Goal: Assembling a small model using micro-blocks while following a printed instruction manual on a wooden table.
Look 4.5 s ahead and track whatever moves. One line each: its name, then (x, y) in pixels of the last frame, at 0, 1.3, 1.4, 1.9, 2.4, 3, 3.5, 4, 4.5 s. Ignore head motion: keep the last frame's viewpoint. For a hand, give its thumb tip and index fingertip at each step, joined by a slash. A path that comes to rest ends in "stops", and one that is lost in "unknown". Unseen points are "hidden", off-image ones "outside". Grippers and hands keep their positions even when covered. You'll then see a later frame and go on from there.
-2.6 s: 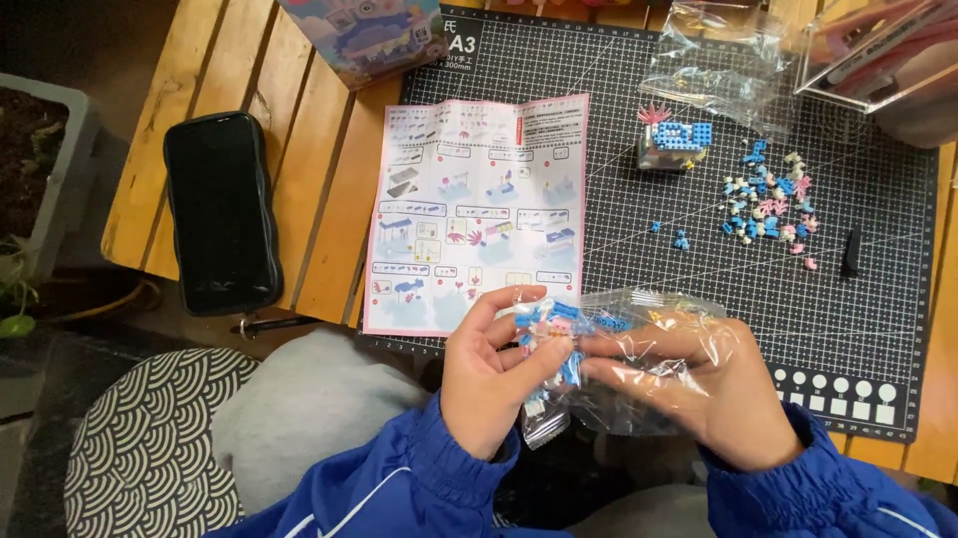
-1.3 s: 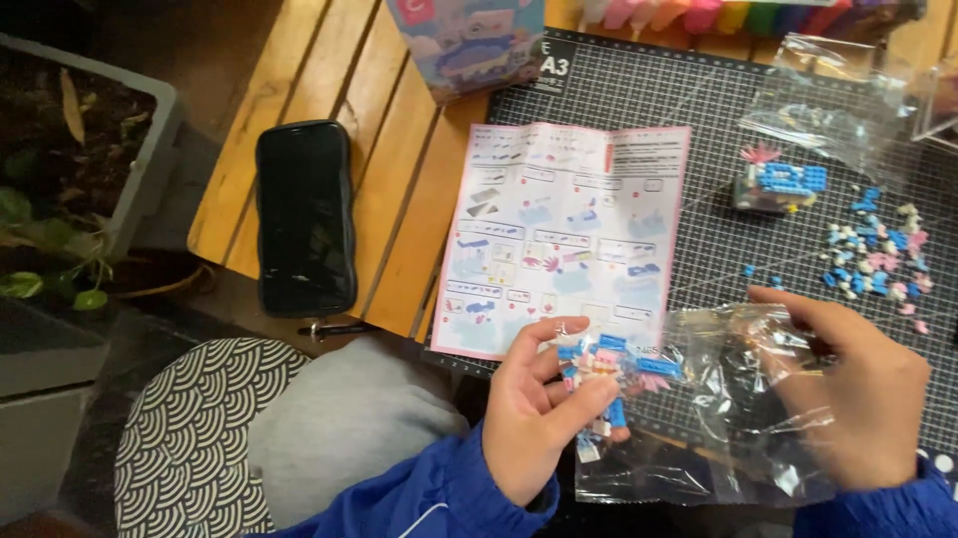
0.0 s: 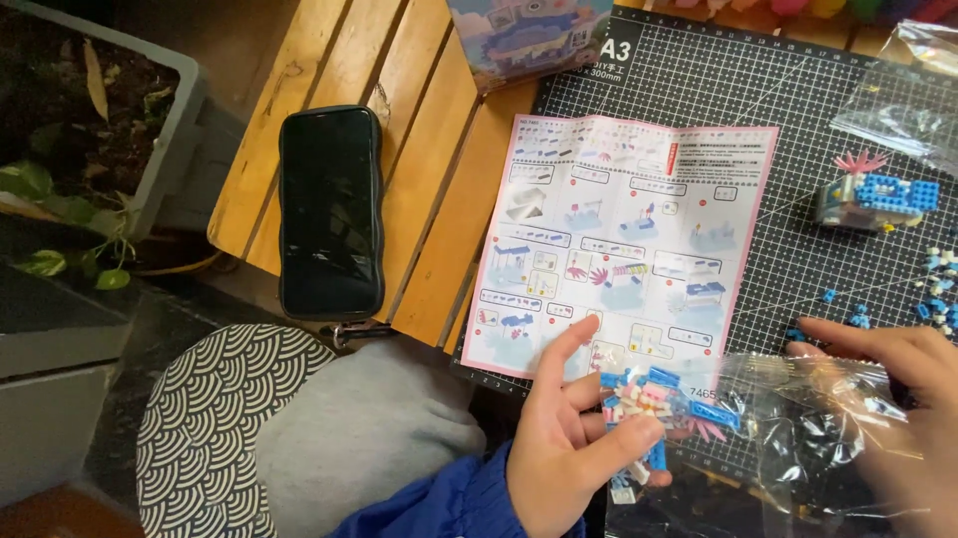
clear plastic bag of micro-blocks: (733, 436) (770, 494) (780, 502) (747, 478) (751, 477) (750, 470) (758, 471) (766, 478) (772, 480)
small blue micro-block: (795, 333) (794, 309) stops
narrow blue micro-block: hidden hidden hidden hidden hidden outside outside (870, 282) (864, 291)
left hand: (649, 420)/(595, 321) (689, 471)/(640, 359) (699, 476)/(651, 363) (686, 456)/(649, 361) (689, 462)/(650, 364) (683, 454)/(645, 359) (686, 455)/(648, 360) (694, 458)/(656, 361) (689, 454)/(642, 354)
right hand: (798, 358)/(809, 319) outside outside outside outside outside outside (893, 281)/(903, 277) (904, 290)/(902, 279)

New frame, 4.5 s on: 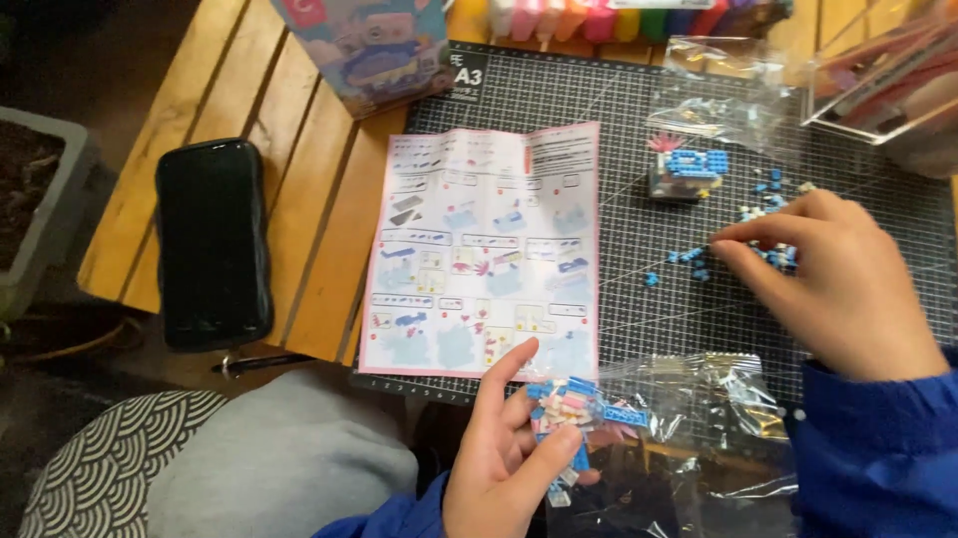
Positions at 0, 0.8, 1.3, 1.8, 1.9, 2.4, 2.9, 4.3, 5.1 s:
clear plastic bag of micro-blocks: (644, 430) (595, 425) (592, 424) (590, 421) (589, 419) (572, 424) (561, 421) (593, 421) (595, 419)
left hand: (567, 420)/(527, 341) (520, 411)/(418, 319) (521, 406)/(414, 322) (521, 409)/(411, 323) (520, 406)/(410, 324) (508, 406)/(404, 327) (507, 400)/(408, 323) (514, 404)/(425, 320) (517, 405)/(428, 319)
right hand: (725, 250)/(725, 243) (619, 368)/(558, 302) (613, 372)/(577, 304) (624, 364)/(585, 306) (628, 365)/(587, 306) (865, 237)/(870, 221) (844, 257)/(847, 248) (757, 299)/(777, 301) (714, 293)/(738, 300)

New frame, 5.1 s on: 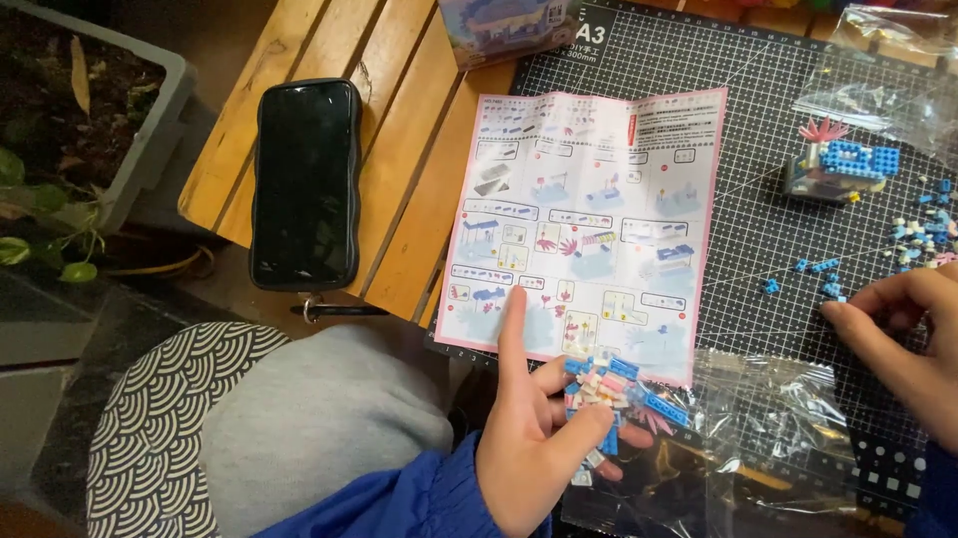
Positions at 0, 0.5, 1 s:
clear plastic bag of micro-blocks: (692, 433) (692, 429) (698, 411)
left hand: (604, 403)/(511, 296) (608, 401)/(522, 292) (605, 395)/(541, 286)
right hand: (831, 314)/(859, 326) (830, 469)/(827, 446) (863, 422)/(855, 426)

